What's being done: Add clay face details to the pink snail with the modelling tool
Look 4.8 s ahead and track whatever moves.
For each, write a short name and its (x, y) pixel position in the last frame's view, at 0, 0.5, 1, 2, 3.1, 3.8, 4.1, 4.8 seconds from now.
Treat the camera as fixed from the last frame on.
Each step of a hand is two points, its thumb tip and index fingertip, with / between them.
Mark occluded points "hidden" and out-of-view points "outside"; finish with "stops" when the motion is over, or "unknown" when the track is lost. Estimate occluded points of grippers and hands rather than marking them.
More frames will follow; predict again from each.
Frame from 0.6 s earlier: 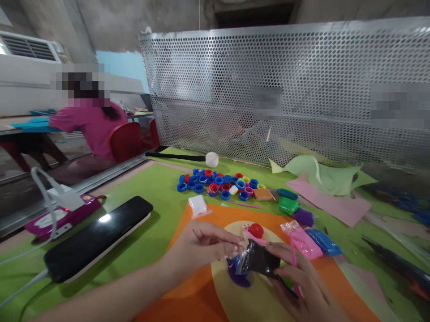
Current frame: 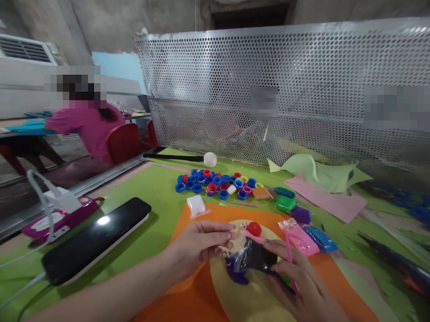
left hand: (234, 233)/(232, 229) (225, 225)/(226, 228) (231, 227)/(224, 232) (227, 223)/(223, 232) (237, 252)/(230, 249) (234, 237)/(233, 237) (235, 240)/(222, 242) (231, 227)/(228, 237)

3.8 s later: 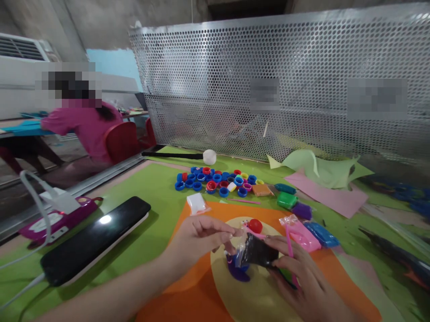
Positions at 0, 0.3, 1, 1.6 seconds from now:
left hand: (234, 235)/(233, 235) (236, 238)/(223, 241) (231, 225)/(229, 235) (228, 218)/(230, 228)

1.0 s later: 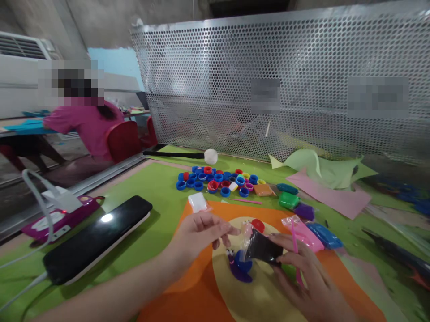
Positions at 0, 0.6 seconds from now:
left hand: (234, 226)/(232, 236) (230, 218)/(232, 229)

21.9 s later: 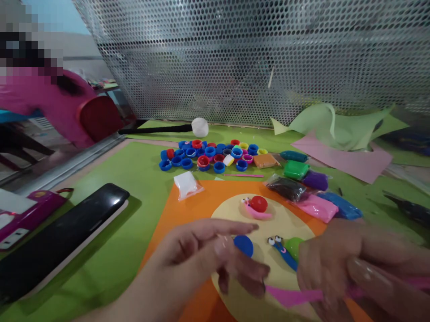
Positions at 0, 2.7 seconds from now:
pink modelling tool: (329, 293) (262, 194)
right hand: (344, 265)/(328, 301) (247, 193)/(254, 206)

